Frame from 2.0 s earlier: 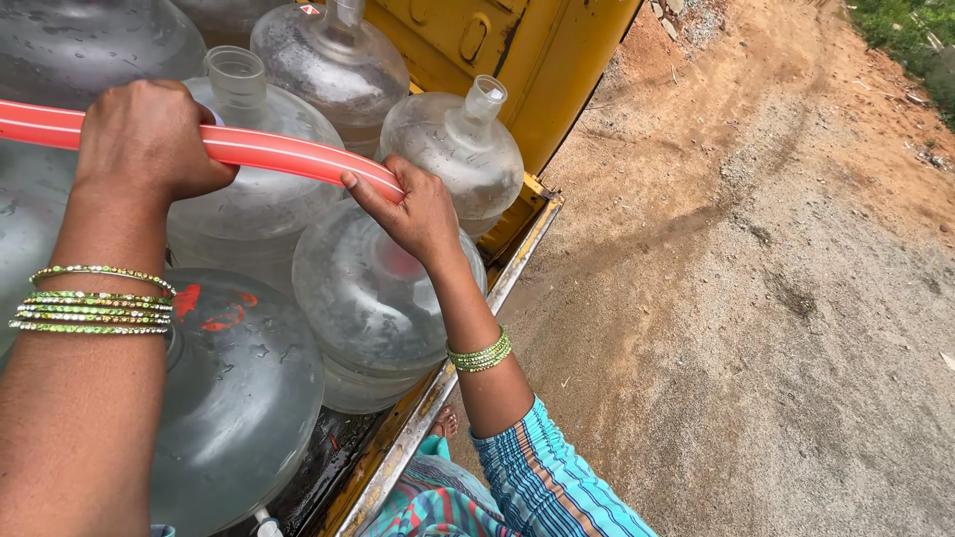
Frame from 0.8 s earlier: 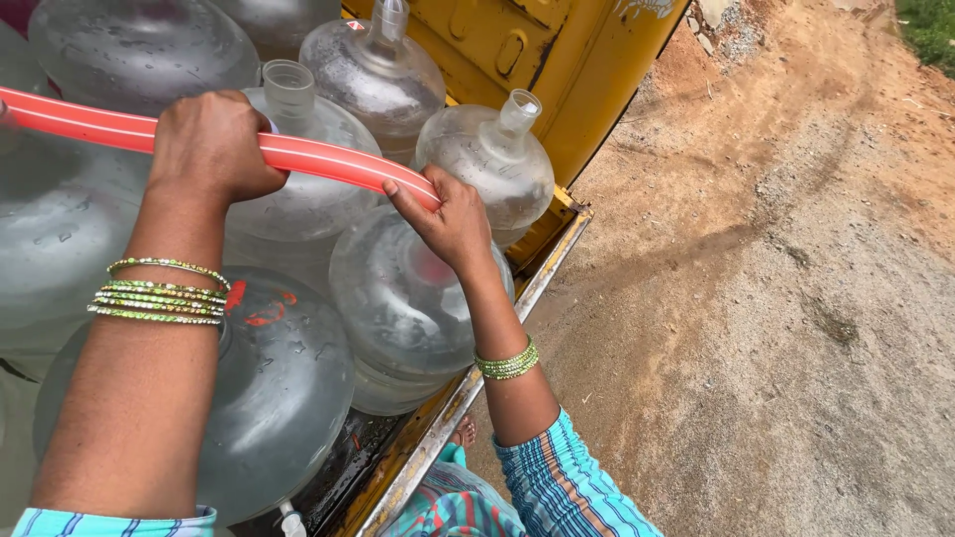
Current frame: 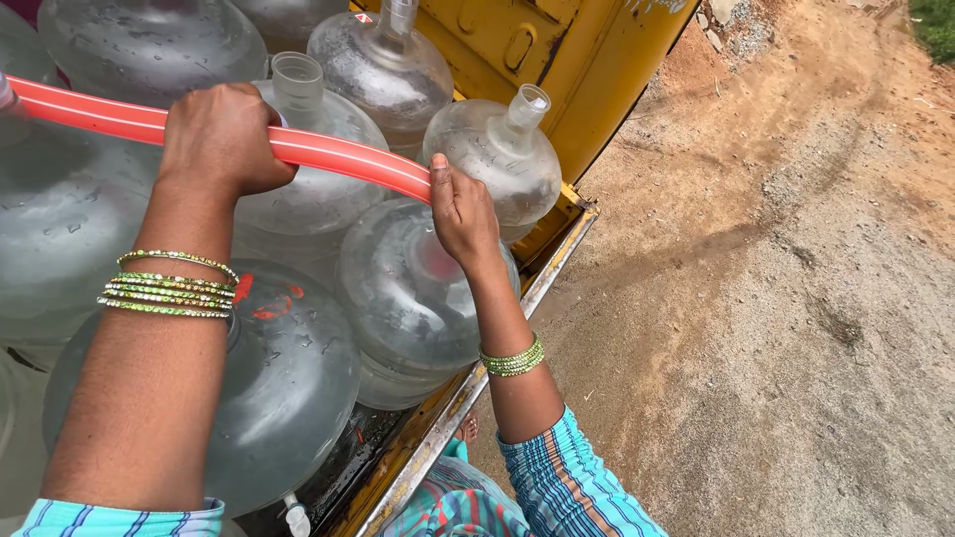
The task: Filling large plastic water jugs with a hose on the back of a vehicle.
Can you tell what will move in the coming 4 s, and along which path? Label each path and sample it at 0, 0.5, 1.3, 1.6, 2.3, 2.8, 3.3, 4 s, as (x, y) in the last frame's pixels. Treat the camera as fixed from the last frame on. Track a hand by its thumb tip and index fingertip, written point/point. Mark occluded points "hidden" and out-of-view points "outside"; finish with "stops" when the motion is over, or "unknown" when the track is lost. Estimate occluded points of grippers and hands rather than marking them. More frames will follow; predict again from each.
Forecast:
red hose with white stripes: (309, 149) (308, 148) (303, 113) (307, 113) (326, 118) outside (181, 30) (173, 58)
pale lavender jug cap: (281, 119) (282, 118) (229, 59) (231, 57) (250, 66) (175, 20) outside outside
left hand: (275, 164)/(273, 136) (273, 160)/(274, 134) (239, 100)/(232, 101) (233, 106)/(231, 97) (244, 114)/(245, 103) outside (125, 35)/(109, 8) (128, 61)/(128, 38)
right hand: (440, 157)/(436, 194) (438, 155)/(434, 195) (380, 173)/(412, 167) (401, 175)/(432, 174) (423, 168)/(446, 175) outside (292, 69)/(295, 58) outside

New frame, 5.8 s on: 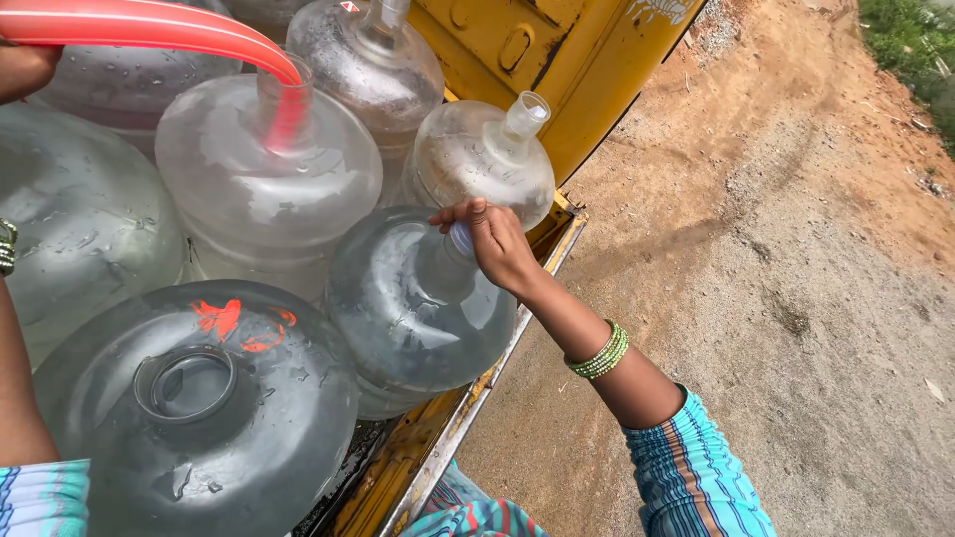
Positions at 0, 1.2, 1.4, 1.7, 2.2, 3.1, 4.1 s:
red hose with white stripes: hidden hidden hidden (114, 22) (104, 18) (66, 38) (83, 47)
pale lavender jug cap: (464, 239) (469, 261) (474, 232) stops
right hand: (473, 197)/(444, 222) (418, 233)/(447, 238) (407, 163)/(434, 222) (478, 115)/(440, 134) (261, 111)/(272, 13) (195, 60)/(230, 54) outside

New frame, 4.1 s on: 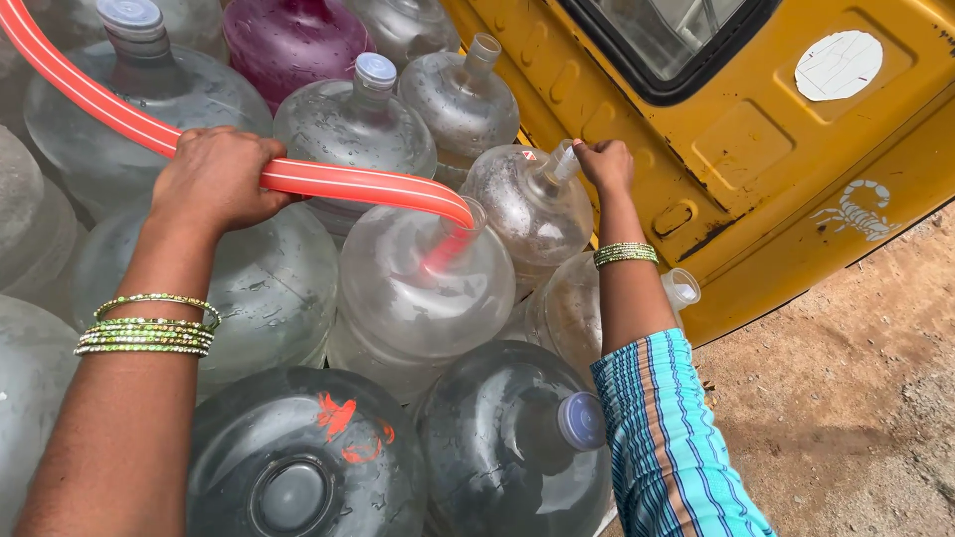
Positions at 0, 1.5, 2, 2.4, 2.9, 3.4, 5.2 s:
red hose with white stripes: (313, 179) (334, 175) (359, 191) (336, 188) (308, 183) (332, 175) (310, 172)
pale lavender jug cap: (567, 160) (287, 124) (286, 128) (284, 133) (282, 143) (295, 130) hidden
left hand: (279, 193)/(273, 171) (269, 140)/(276, 139) unknown
right hand: (574, 142)/(591, 161) (402, 175)/(430, 217) (438, 172)/(432, 182) (472, 153)/(433, 167) (467, 154)/(434, 172) (433, 174)/(441, 193) (371, 194)/(380, 180)

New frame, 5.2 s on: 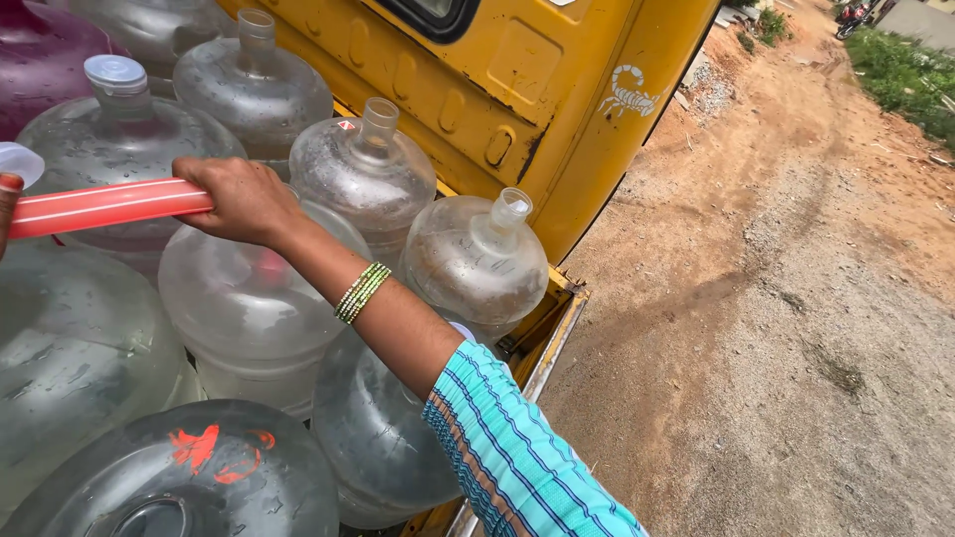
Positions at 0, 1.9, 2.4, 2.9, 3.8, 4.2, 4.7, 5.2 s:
red hose with white stripes: (97, 206) (103, 230) (116, 232) (113, 218) (106, 222) (103, 223) (107, 205) (123, 193)
pale lavender jug cap: hidden hidden hidden hidden (22, 185) (36, 183) (53, 166) (70, 157)
right hand: (183, 207)/(187, 189) (179, 236)/(181, 213) (179, 240)/(185, 217) (194, 223)/(204, 202) (189, 225)/(204, 205) (182, 224)/(205, 206) (189, 213)/(224, 195) (198, 206)/(232, 189)

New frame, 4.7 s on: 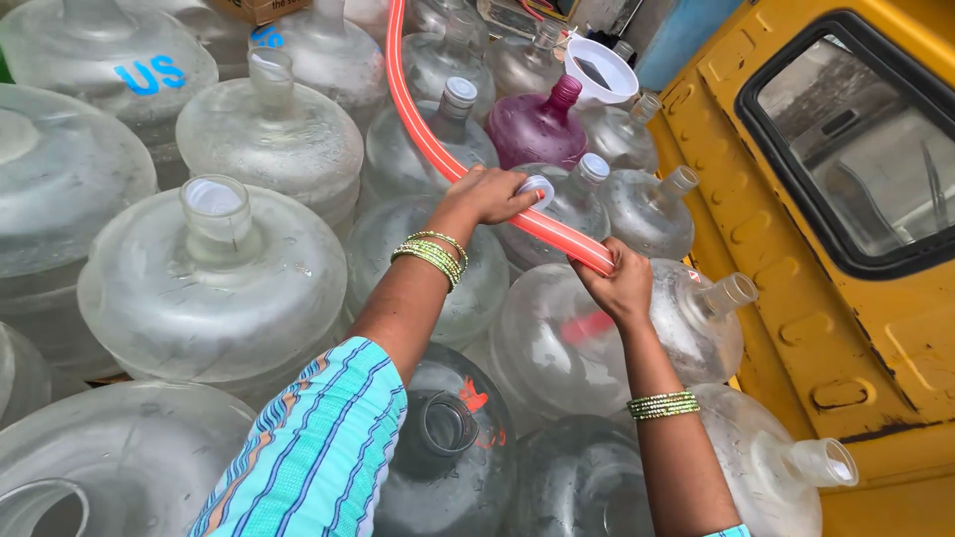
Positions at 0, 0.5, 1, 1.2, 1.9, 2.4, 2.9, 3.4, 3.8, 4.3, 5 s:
red hose with white stripes: (537, 225) (547, 224) (552, 223) (555, 233) (553, 227) (548, 228) stops
pale lavender jug cap: (534, 192) (542, 193) (554, 183) (556, 189) (548, 177) (545, 180) (537, 181) stops
left hand: (539, 194)/(520, 192) (545, 193)/(529, 189) (556, 185)/(542, 175) (557, 198)/(544, 182) (552, 182)/(533, 171) (548, 185)/(526, 184) (543, 186)/(518, 189) stops

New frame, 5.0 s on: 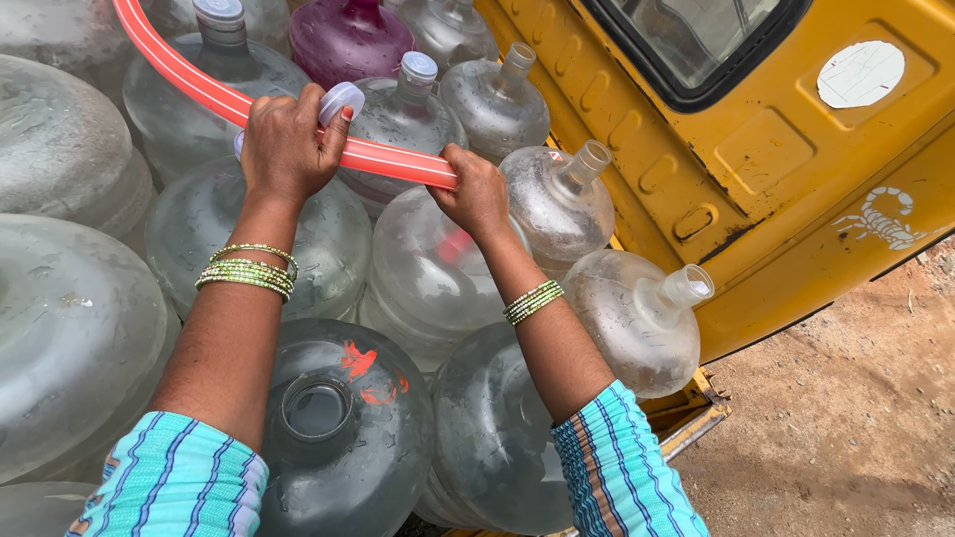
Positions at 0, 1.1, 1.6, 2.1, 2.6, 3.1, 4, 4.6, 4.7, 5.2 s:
left hand: (350, 109)/(324, 119) (352, 109)/(321, 124) (344, 116)/(319, 128) (345, 134)/(328, 137) (337, 138)/(339, 153) (342, 135)/(323, 143) (352, 126)/(329, 137) (360, 114)/(331, 130) stops
right hand: (425, 174)/(445, 169) (428, 177)/(447, 167) (425, 178)/(444, 168) (445, 182)/(460, 169) (446, 188)/(461, 174) (448, 185)/(463, 170) (445, 179)/(461, 172) stops

